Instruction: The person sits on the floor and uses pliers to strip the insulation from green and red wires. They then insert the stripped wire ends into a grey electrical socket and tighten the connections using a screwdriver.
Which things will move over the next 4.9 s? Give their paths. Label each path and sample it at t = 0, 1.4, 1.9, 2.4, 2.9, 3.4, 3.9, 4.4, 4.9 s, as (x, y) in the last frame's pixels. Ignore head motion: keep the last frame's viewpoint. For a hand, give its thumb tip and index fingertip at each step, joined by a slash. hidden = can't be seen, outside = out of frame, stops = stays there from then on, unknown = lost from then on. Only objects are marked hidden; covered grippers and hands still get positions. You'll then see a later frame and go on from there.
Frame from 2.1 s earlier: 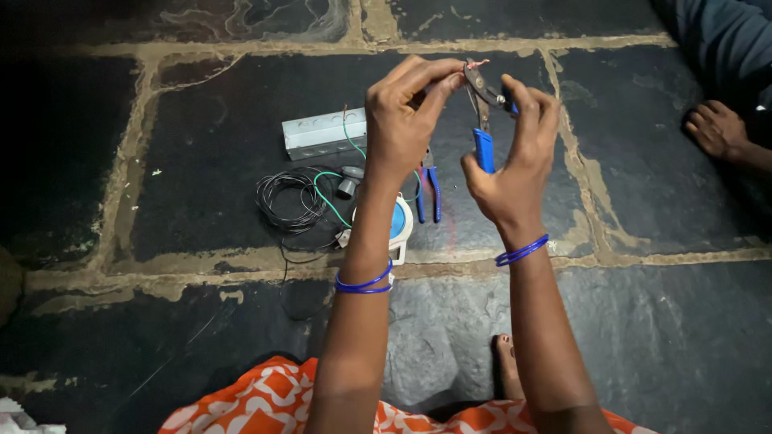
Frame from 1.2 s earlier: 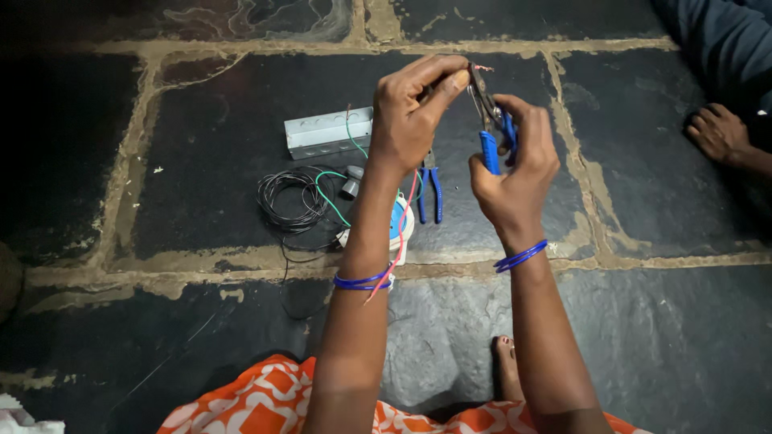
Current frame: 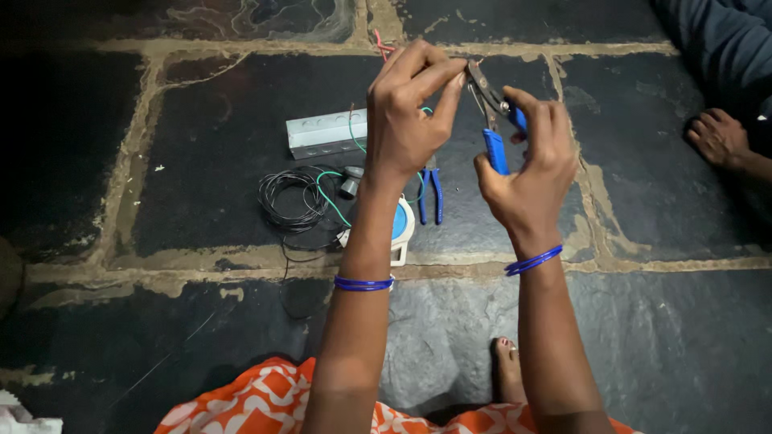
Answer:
red wire: (384, 48) (308, 158) (415, 198) (440, 143) (356, 105) (296, 162) (325, 87) (355, 99) (344, 85)
blue-handled spring wire cutters: (497, 116) (496, 116) (490, 118) (489, 116) (486, 118) (481, 118) (470, 119) (460, 121) (458, 123)
left hand: (457, 74)/(460, 61) (461, 78)/(456, 70) (456, 80)/(448, 72) (455, 83)/(445, 75) (452, 83)/(445, 78) (451, 80)/(436, 77) (440, 71)/(448, 82) (433, 73)/(438, 82) (432, 73)/(440, 82)
right hand: (491, 152)/(508, 91) (495, 148)/(507, 99) (489, 151)/(503, 104) (483, 150)/(502, 96) (478, 154)/(499, 98) (480, 147)/(494, 105) (467, 147)/(482, 104) (447, 154)/(467, 103) (449, 154)/(468, 108)

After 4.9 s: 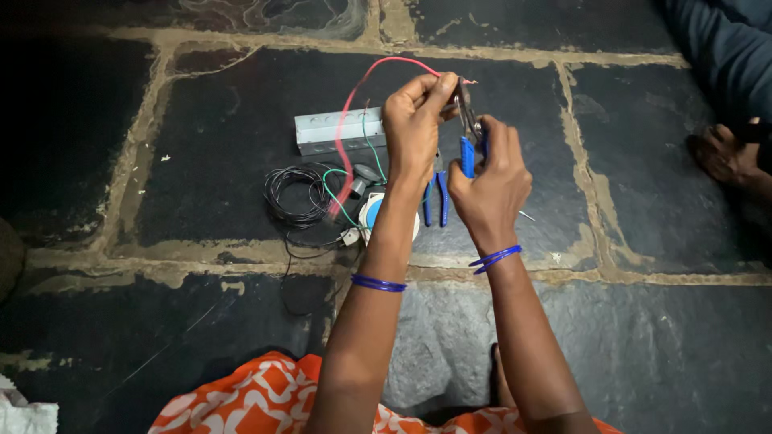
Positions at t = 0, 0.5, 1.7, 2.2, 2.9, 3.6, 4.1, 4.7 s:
red wire: (359, 84) (366, 42) (363, 50) (405, 11) (410, 32) (423, 10) (443, 6) (437, 8)
blue-handled spring wire cutters: (472, 128) (471, 128) (479, 168) (489, 235) (470, 249) stops
left hand: (448, 77)/(455, 86) (451, 79)/(460, 81) (419, 69)/(432, 75) (435, 71)/(448, 84) (433, 82)/(441, 98) (445, 84)/(454, 97) (446, 80)/(452, 99) (447, 81)/(454, 92)
right hand: (461, 158)/(482, 113) (462, 157)/(482, 118) (458, 178)/(499, 157) (456, 229)/(499, 216) (443, 105)/(453, 99) (453, 108)/(458, 112) (469, 105)/(451, 112) (450, 109)/(457, 110)

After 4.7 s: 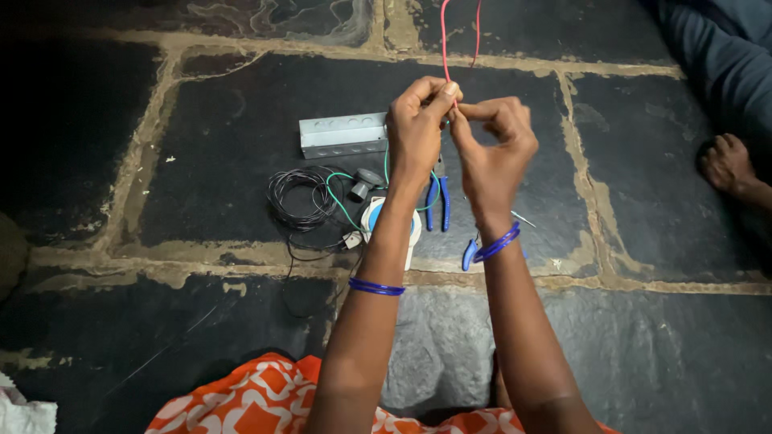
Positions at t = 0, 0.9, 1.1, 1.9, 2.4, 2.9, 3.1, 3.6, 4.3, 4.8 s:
right hand: (455, 111)/(461, 113) (482, 112)/(461, 123) (491, 111)/(463, 117) (457, 108)/(459, 111) (455, 105)/(461, 110) (477, 113)/(462, 128) (481, 114)/(463, 120) (482, 108)/(462, 117) (457, 114)/(462, 118) (460, 106)/(469, 115)

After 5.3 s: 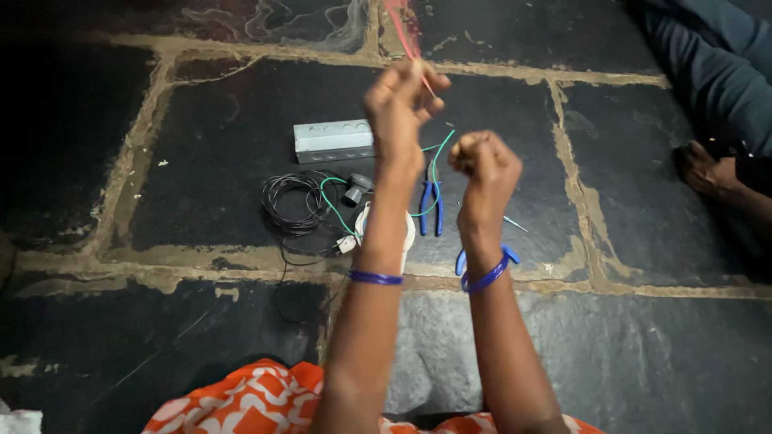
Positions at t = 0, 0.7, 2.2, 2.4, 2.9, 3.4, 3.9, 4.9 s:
red wire: (398, 18) (423, 15) (433, 191) (385, 133) (421, 177) (415, 171) (385, 98) (390, 92)
blue-handled spring wire cutters: (466, 256) (466, 256) (466, 256) (466, 256) (474, 242) (480, 189) (465, 143) (477, 135)
left hand: (424, 68)/(435, 70) (442, 64)/(454, 74) (465, 113)/(465, 107) (447, 119)/(455, 111) (440, 113)/(443, 104) (433, 87)/(437, 79) (455, 90)/(452, 77) (461, 99)/(459, 85)
right hand: (475, 138)/(458, 150) (448, 104)/(458, 92) (483, 106)/(486, 107) (496, 126)/(493, 132) (446, 255)/(496, 224) (473, 183)/(478, 170) (451, 170)/(472, 122) (458, 164)/(488, 122)

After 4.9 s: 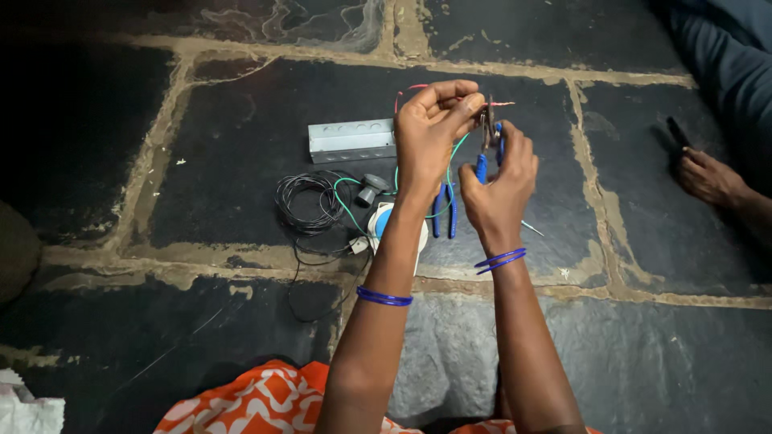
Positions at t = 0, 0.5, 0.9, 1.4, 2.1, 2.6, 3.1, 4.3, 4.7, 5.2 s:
red wire: (402, 93) (396, 100) (386, 103) (382, 115) (336, 93) (387, 130) (387, 72) (433, 28) (397, 25) (404, 21)
blue-handled spring wire cutters: (489, 140) (491, 139) (488, 136) (490, 140) (487, 136) (489, 139) (486, 229) (473, 252) stops
left hand: (474, 99)/(472, 86) (478, 101)/(474, 86) (472, 96)/(470, 83) (471, 95)/(469, 83) (467, 90)/(467, 77) (467, 94)/(465, 82) (444, 92)/(443, 77) (453, 97)/(427, 84) (453, 96)/(436, 85) (443, 83)/(448, 77)
right hand: (471, 165)/(502, 123) (472, 163)/(503, 124) (472, 161)/(504, 121) (475, 162)/(498, 138) (466, 163)/(505, 117) (468, 161)/(500, 124) (468, 228)/(507, 214) (462, 114)/(470, 117) (470, 109)/(456, 115) (449, 271)/(496, 235)

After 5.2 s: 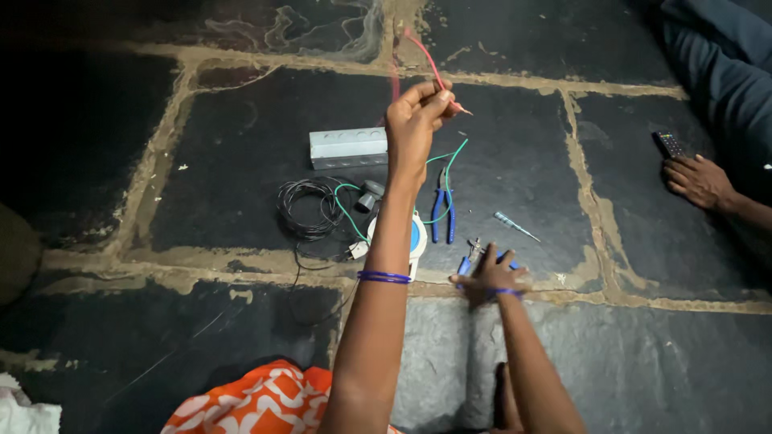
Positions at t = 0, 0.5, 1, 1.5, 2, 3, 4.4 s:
red wire: (408, 34) (416, 29) (387, 28) (395, 44) (385, 43) (334, 15) (363, 11)
blue-handled spring wire cutters: (479, 256) (494, 202) (465, 150) (470, 143) (475, 139) (473, 163) (492, 140)
left hand: (445, 93)/(450, 87) (448, 89)/(452, 80) (446, 91)/(449, 79) (455, 89)/(460, 79) (453, 84)/(459, 69) (423, 66)/(430, 67) (468, 80)/(469, 69)
right hand: (448, 278)/(494, 243) (480, 199)/(492, 183) (445, 176)/(471, 128) (454, 171)/(489, 119) (456, 176)/(489, 124) (455, 197)/(494, 142) (488, 185)/(502, 118)

